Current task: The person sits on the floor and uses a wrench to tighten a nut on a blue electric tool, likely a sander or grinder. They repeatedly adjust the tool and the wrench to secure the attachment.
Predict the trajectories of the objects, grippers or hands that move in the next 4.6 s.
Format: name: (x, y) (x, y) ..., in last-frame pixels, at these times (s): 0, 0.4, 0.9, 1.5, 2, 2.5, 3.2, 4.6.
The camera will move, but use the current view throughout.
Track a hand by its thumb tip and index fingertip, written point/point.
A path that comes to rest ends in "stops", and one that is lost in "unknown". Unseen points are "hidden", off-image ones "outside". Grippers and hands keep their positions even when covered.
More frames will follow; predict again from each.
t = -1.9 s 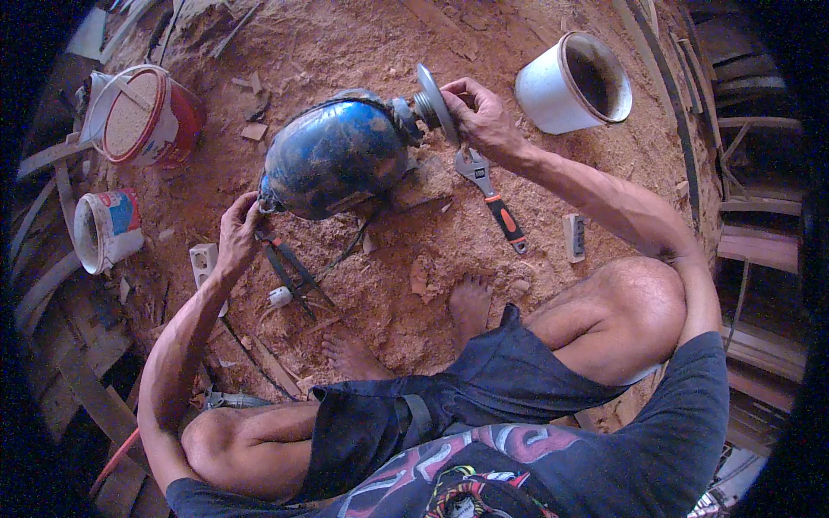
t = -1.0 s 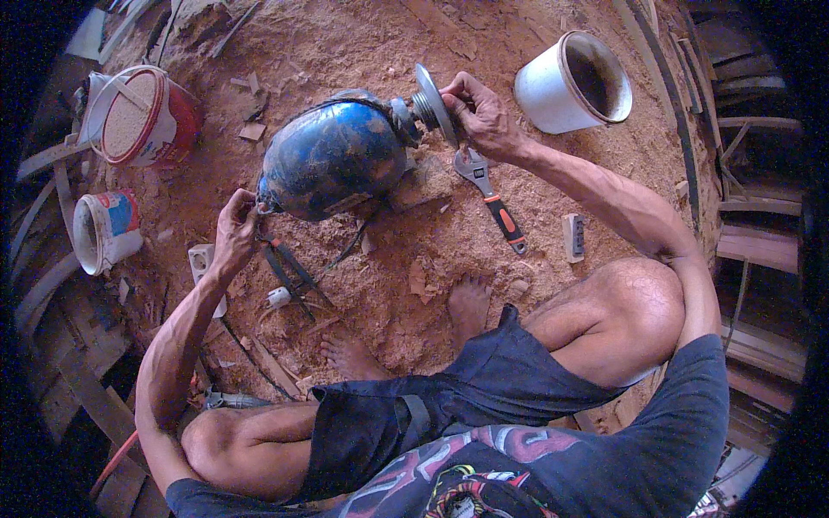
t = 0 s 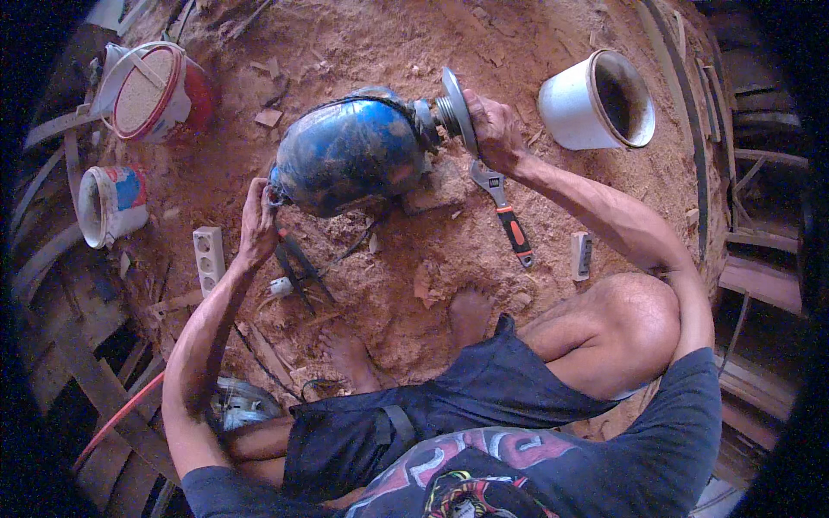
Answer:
left hand: (268, 187)/(274, 190) (270, 190)/(275, 191) (269, 172)/(279, 185) (270, 165)/(283, 189) (270, 168)/(283, 184) (274, 178)/(274, 168) (260, 183)/(270, 182) (268, 171)/(277, 167)
right hand: (469, 90)/(458, 116) (469, 92)/(461, 117) (466, 83)/(464, 120) (469, 86)/(465, 118) (467, 88)/(467, 116) (464, 90)/(469, 116) (475, 81)/(477, 111) (460, 84)/(466, 121)

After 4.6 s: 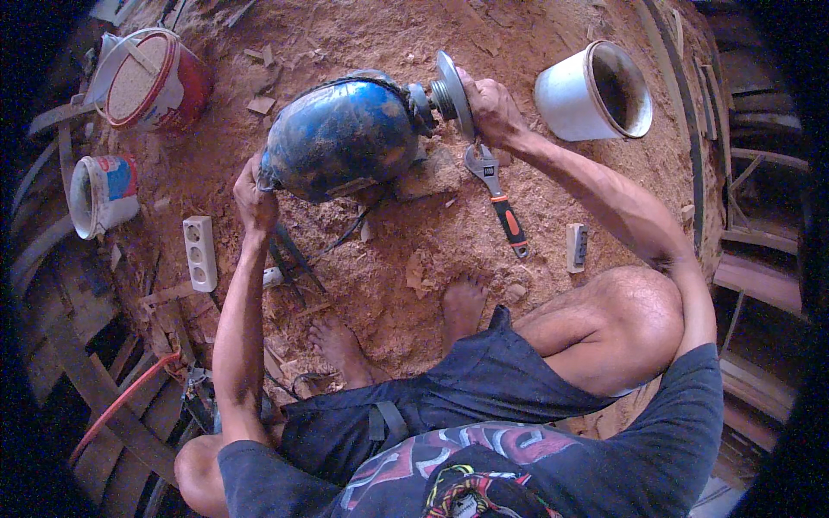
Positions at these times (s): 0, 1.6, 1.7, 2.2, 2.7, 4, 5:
left hand: (260, 157)/(270, 154) (260, 163)/(270, 174) (255, 171)/(265, 175) (252, 177)/(261, 172) (239, 165)/(262, 170) (259, 161)/(268, 166) (260, 152)/(273, 174)
right hand: (456, 70)/(462, 108) (459, 92)/(464, 91) (458, 90)/(464, 89) (481, 68)/(490, 112) (477, 68)/(487, 107) (461, 69)/(464, 103) (464, 73)/(467, 98)

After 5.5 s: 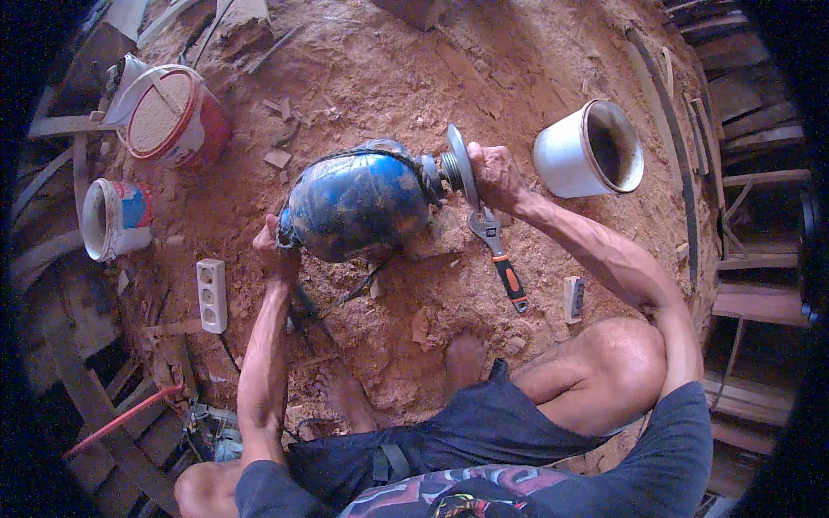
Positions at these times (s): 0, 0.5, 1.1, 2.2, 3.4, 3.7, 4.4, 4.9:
left hand: (271, 215)/(285, 234) (271, 219)/(281, 238) (272, 217)/(284, 235) (270, 211)/(283, 235) (273, 220)/(280, 224) (266, 228)/(274, 228) (256, 221)/(274, 229) (279, 219)/(285, 222)
right hand: (466, 152)/(470, 161) (468, 159)/(470, 154) (469, 147)/(470, 168) (468, 144)/(469, 163) (465, 144)/(472, 161) (479, 138)/(491, 162) (478, 143)/(486, 164) (472, 152)/(472, 161)

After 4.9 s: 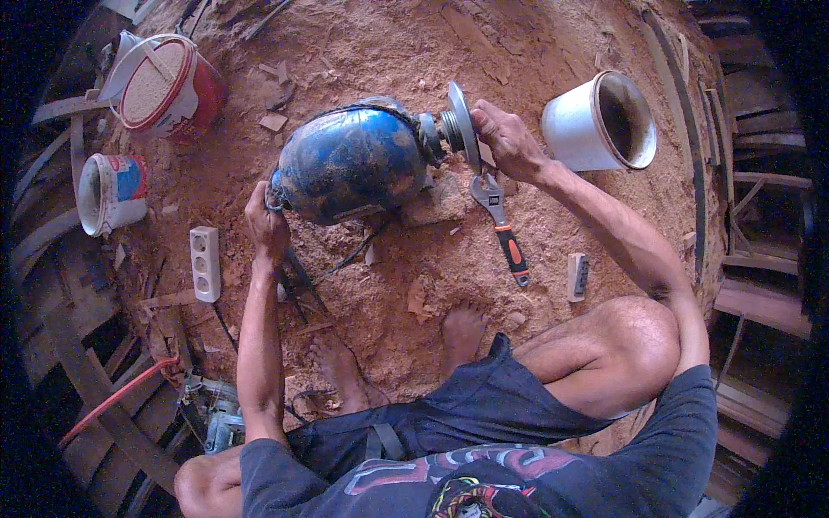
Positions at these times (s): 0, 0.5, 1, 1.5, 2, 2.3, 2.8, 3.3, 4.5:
left hand: (272, 183)/(279, 187) (279, 176)/(281, 168) (282, 189)/(281, 193) (272, 183)/(274, 181) (273, 190)/(279, 188) (272, 190)/(279, 194) (277, 196)/(276, 192) (273, 197)/(268, 189) (276, 178)/(282, 166)
right hand: (476, 114)/(476, 125) (473, 106)/(465, 135) (471, 108)/(470, 130) (471, 105)/(476, 133) (467, 114)/(462, 105) (468, 117)/(464, 104) (464, 116)/(465, 119) (470, 95)/(482, 136) (471, 117)/(467, 116)

